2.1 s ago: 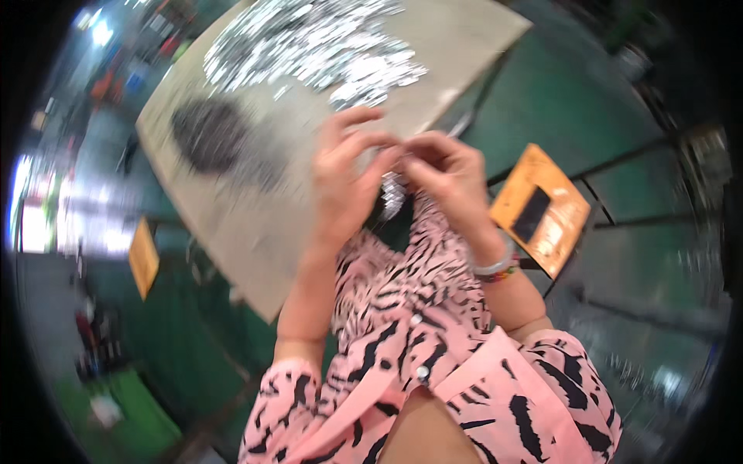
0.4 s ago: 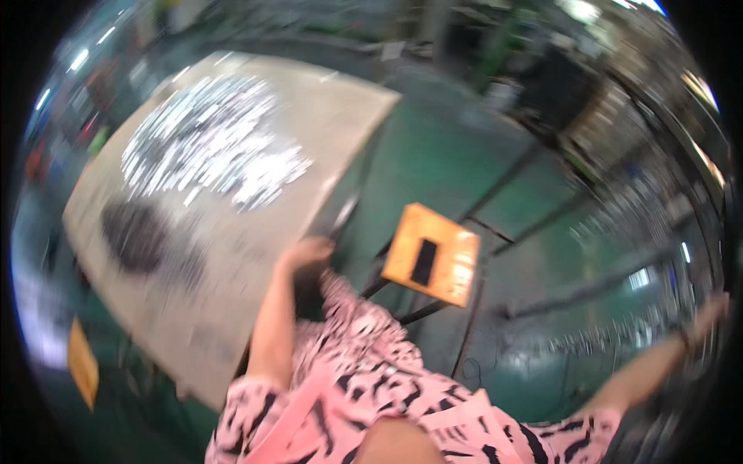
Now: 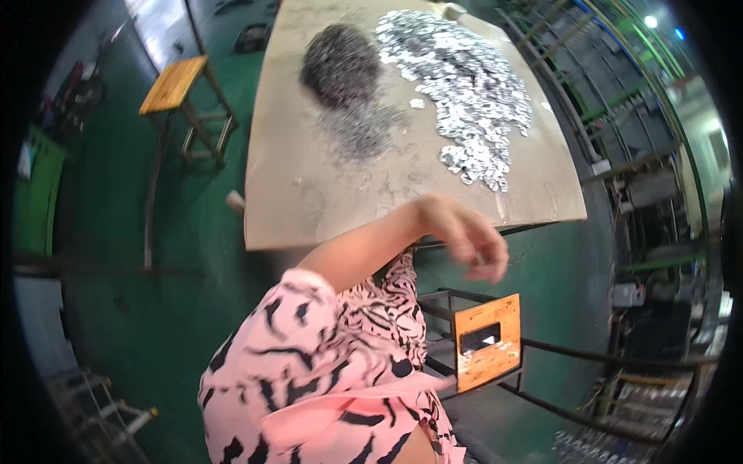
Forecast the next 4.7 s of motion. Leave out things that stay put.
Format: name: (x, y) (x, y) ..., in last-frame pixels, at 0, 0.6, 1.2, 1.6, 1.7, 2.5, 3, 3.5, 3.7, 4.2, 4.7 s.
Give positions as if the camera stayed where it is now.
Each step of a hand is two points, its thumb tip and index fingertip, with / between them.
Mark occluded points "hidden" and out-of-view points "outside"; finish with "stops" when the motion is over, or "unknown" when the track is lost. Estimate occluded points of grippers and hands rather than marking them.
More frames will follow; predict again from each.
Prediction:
silver buckle chain with wire hooks: hidden hidden hidden hidden hidden hidden (473, 213) (415, 223) (430, 219) (446, 219) (449, 234)
right hand: outside (629, 317)/(635, 311) (613, 267)/(621, 254) (622, 248)/(628, 236) (611, 261)/(617, 247) (475, 176)/(485, 165) (482, 211)/(485, 209) (423, 228)/(424, 222) (428, 224)/(430, 218) (490, 203)/(480, 196) (482, 185)/(481, 186)

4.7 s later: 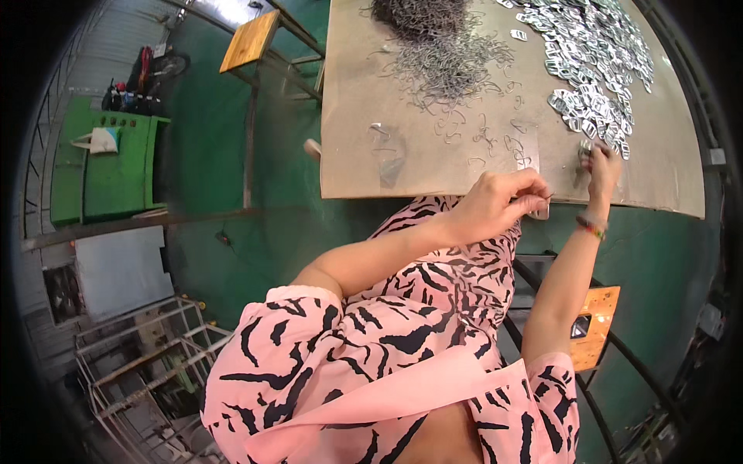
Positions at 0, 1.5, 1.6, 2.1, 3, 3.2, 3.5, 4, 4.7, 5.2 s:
silver buckle chain with wire hooks: (540, 210) (537, 202) (542, 204) (538, 212) (536, 205) (534, 199) (542, 202) (533, 214) (526, 196) (534, 207)
silver metal buckle: (585, 148) (551, 195) (556, 197) (550, 200) (549, 198) hidden hidden hidden hidden hidden
silver metal buckle: hidden hidden hidden hidden hidden hidden hidden (580, 139) (555, 191) (557, 200)
left hand: (539, 204)/(541, 195) (430, 104)/(428, 98) (432, 98)/(430, 93) (419, 78)/(420, 75) (544, 195)/(544, 188) (544, 192)/(545, 184) (535, 188)/(539, 185) (544, 206)/(544, 202) (497, 161)/(491, 151) (439, 113)/(433, 107)
right hand: (591, 142)/(590, 142) (558, 206)/(566, 198) (561, 208)/(568, 200) (558, 213)/(564, 200) (553, 207)/(559, 199) (545, 205)/(550, 198) (578, 159)/(575, 156) (578, 144)/(583, 138) (562, 204)/(572, 194) (564, 213)/(573, 203)

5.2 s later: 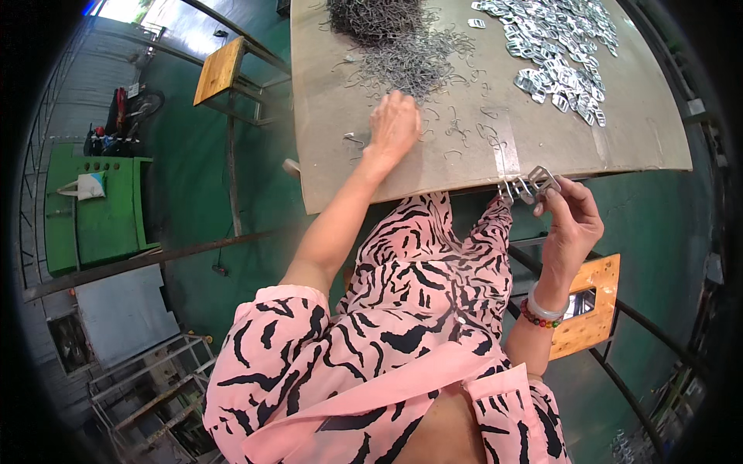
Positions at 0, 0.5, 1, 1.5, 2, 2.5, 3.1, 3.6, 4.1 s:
silver buckle chain with wire hooks: (521, 189) (517, 191) (525, 188) (529, 202) (528, 192) (527, 174) (523, 185) (519, 197) (507, 206)
silver metal buckle: hidden hidden hidden hidden (547, 128) (537, 162) (539, 177) (538, 188) (524, 196)
left hand: (416, 113)/(410, 109) (516, 175)/(519, 166) (530, 183)/(531, 172) (528, 191)/(531, 185) (532, 188)/(532, 180) (520, 186)/(518, 173) (413, 105)/(411, 102) (405, 89)/(407, 82) (498, 155)/(500, 150)
right hand: (551, 190)/(558, 179) (535, 187)/(543, 174) (535, 187)/(542, 183) (561, 102)/(563, 90) (556, 134)/(556, 125) (545, 176)/(551, 163) (549, 190)/(556, 179) (547, 201)/(552, 190) (532, 208)/(538, 195)

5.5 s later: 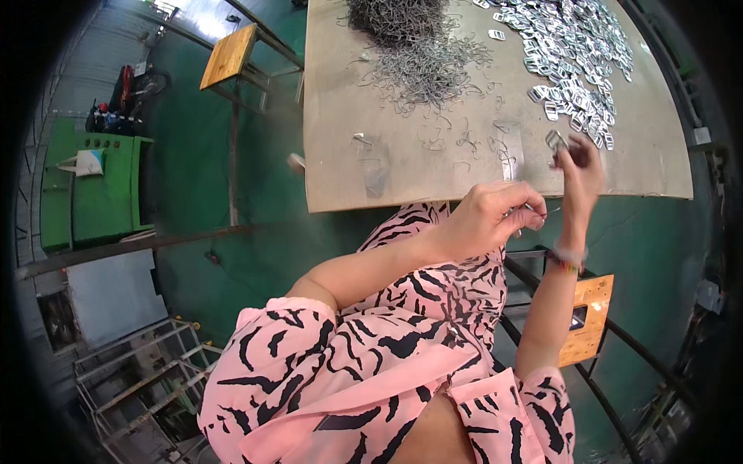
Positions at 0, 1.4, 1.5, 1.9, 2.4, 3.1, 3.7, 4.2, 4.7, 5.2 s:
silver buckle chain with wire hooks: (521, 230) (534, 225) (533, 227) (527, 235) (535, 228) (543, 226) (536, 217) (544, 223) (552, 202) (518, 208)
silver metal buckle: (556, 142) (557, 217) (559, 220) (556, 226) (563, 225) (550, 218) hidden hidden hidden hidden
silver metal buckle: hidden hidden hidden hidden hidden hidden hidden (562, 126) (563, 191) (546, 203)
left hand: (536, 217)/(537, 209) (417, 96)/(413, 91) (415, 91)/(412, 85) (416, 104)/(414, 98) (416, 86)/(410, 85) (538, 228)/(543, 219) (528, 211)/(532, 204) (538, 220)/(542, 211) (547, 214)/(546, 206) (492, 171)/(492, 152)
right hand: (562, 146)/(566, 139) (563, 230)/(574, 222) (563, 233)/(574, 226) (564, 239)/(575, 232) (569, 237)/(580, 230) (550, 227)/(559, 220) (562, 150)/(561, 143) (569, 125)/(570, 116) (572, 200)/(578, 181) (553, 214)/(561, 198)

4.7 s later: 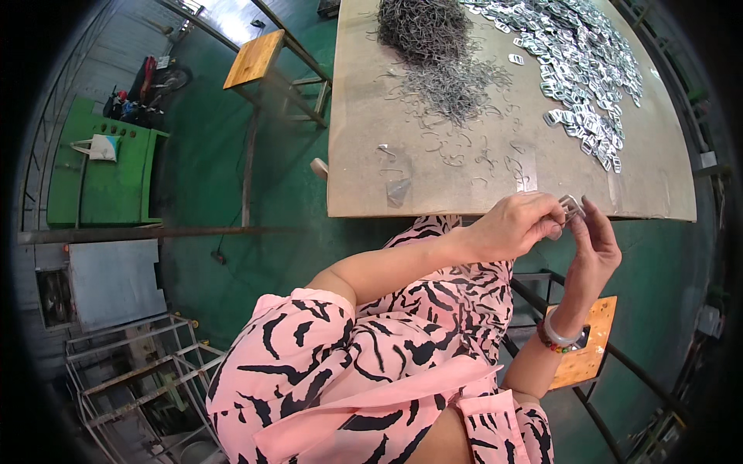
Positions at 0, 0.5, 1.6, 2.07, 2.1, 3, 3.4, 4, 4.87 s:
silver buckle chain with wire hooks: (561, 217) (530, 223) (533, 246) (532, 247) (533, 246) (540, 254) (537, 239) (542, 248) (543, 226)
silver metal buckle: (571, 208) (555, 218) (565, 242) (561, 238) (562, 237) (566, 244) (567, 241) (563, 240) (555, 220)
bent wire hook: hidden hidden (396, 98) (352, 154) (351, 154) (359, 167) (362, 174) stops
left hand: (556, 227)/(556, 220) (507, 187)/(507, 170) (392, 104)/(389, 103) (350, 156)/(346, 156) (350, 156)/(345, 155) (367, 173)/(359, 169) (382, 122)/(380, 116) (400, 104)/(397, 101) (543, 221)/(547, 209)
right hand: (580, 215)/(585, 198) (561, 228)/(570, 213) (572, 253)/(580, 239) (568, 249)/(575, 235) (569, 249)/(576, 234) (573, 255)/(581, 242) (573, 251)/(580, 238) (570, 251)/(577, 238) (551, 227)/(559, 223)

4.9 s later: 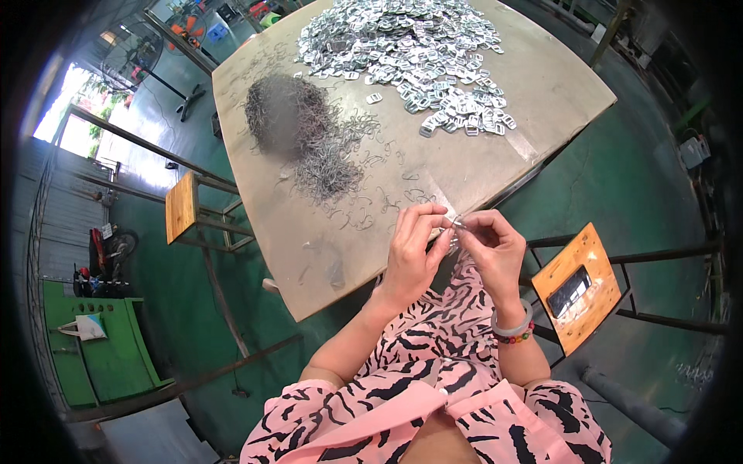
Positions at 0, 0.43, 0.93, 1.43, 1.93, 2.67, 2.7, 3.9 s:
silver buckle chain with wire hooks: (453, 237) hidden hidden hidden (466, 250) (468, 252) (469, 253) hidden
silver metal buckle: hidden hidden (494, 134) (476, 208) (476, 232) (485, 234) (484, 236) hidden
left hand: (450, 232)/(445, 222) (467, 225)/(470, 217) (466, 233)/(464, 229) (470, 264)/(470, 257) (463, 256)/(460, 243) (351, 184)/(351, 175) (351, 180)/(350, 173) (466, 255)/(469, 249)
right hand: (462, 231)/(466, 223) (517, 179)/(508, 177) (496, 130)/(497, 119) (490, 207)/(485, 191) (490, 239)/(491, 224) (498, 238)/(498, 225) (498, 240)/(498, 227) (517, 153)/(504, 157)

